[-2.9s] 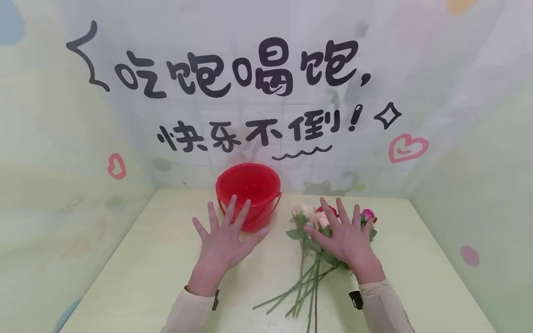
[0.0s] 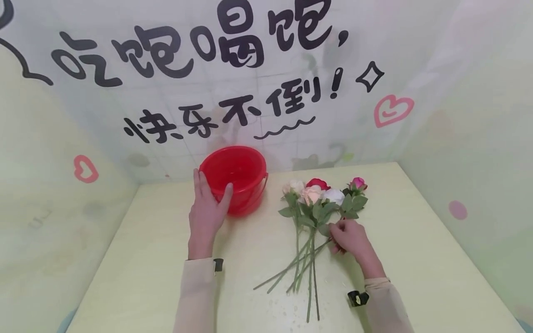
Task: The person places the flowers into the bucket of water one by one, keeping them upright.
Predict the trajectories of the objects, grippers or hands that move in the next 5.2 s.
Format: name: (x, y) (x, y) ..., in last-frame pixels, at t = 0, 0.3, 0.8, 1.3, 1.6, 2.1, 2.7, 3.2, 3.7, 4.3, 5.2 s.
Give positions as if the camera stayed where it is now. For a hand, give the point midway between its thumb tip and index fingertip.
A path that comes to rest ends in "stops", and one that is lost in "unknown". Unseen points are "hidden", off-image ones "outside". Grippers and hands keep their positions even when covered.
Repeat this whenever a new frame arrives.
magenta rose: (346, 211) (344, 209) (341, 209) (342, 210) (343, 207) (351, 199) (364, 181) (365, 155) (361, 131) (343, 111) (302, 127)
right hand: (324, 233) (331, 233) (323, 233) (322, 231) (328, 228) (338, 217) (351, 198) (348, 172) (341, 149) (319, 128) (285, 141)

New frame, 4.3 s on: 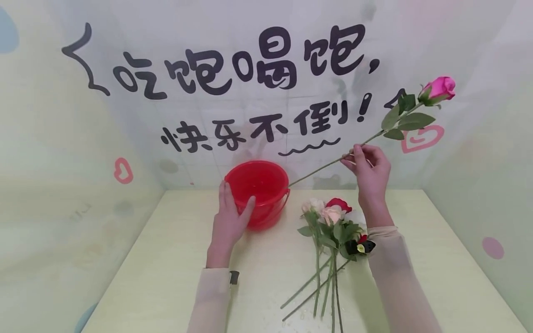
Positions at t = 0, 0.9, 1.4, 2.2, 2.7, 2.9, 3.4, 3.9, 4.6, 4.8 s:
magenta rose: (380, 134) (341, 146) (322, 155) (308, 163) (305, 166) (304, 166) (305, 167) (298, 161) stops
right hand: (347, 147) (311, 157) (295, 166) (284, 175) (279, 179) (279, 179) (279, 178) (275, 177) stops

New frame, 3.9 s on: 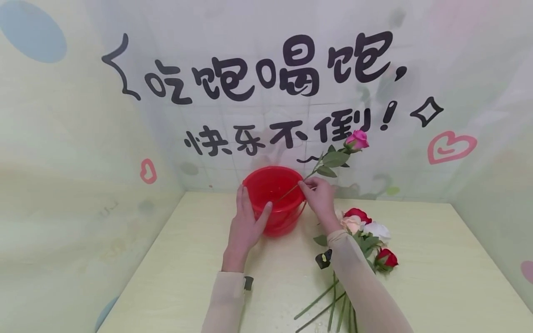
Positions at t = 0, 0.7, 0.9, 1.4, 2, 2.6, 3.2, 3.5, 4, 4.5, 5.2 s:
right hand: (293, 183) (291, 183) (292, 182) (295, 184) (319, 200) (333, 238) (329, 251) (326, 249) (325, 257) (321, 260) (321, 258)

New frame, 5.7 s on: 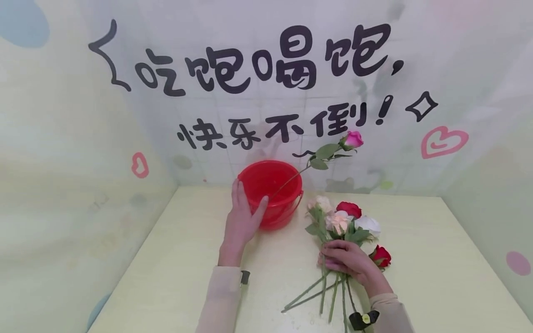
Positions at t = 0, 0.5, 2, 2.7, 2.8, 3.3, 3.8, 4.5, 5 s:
cream rose: (323, 240) (328, 221) (355, 165) (332, 152) (330, 152) (316, 158) (306, 165) (296, 168) (293, 171)
right hand: (315, 249) (320, 232) (340, 168) (324, 150) (322, 151) (307, 158) (295, 165) (286, 169) (285, 170)

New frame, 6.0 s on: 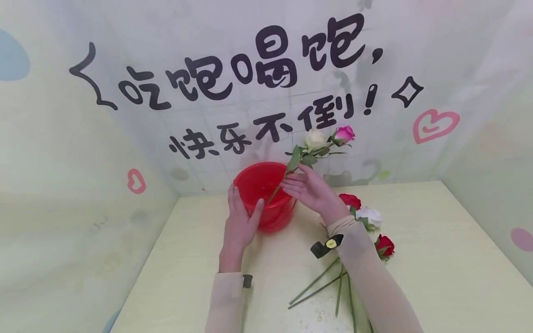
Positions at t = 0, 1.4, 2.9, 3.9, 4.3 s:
peach rose: (342, 244) (342, 244) (344, 251) (348, 240) (360, 227)
dark red rosebud with long stem: (361, 265) (361, 265) (361, 265) (373, 272) (378, 292)
right hand: (285, 170) (339, 217) (336, 252) (342, 239) (353, 220)

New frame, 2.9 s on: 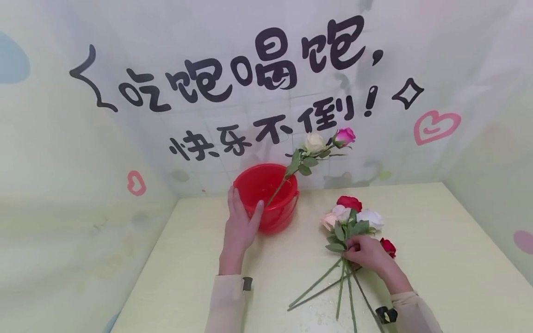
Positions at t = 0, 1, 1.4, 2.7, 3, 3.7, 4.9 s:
peach rose: (344, 253) (349, 243) (361, 229) (340, 172) (336, 162) (320, 156) (301, 169)
dark red rosebud with long stem: (360, 267) (373, 275) (379, 296) (371, 305) stops
right hand: (336, 254) (342, 241) (354, 223) (339, 159) (335, 150) (321, 150) (298, 164)

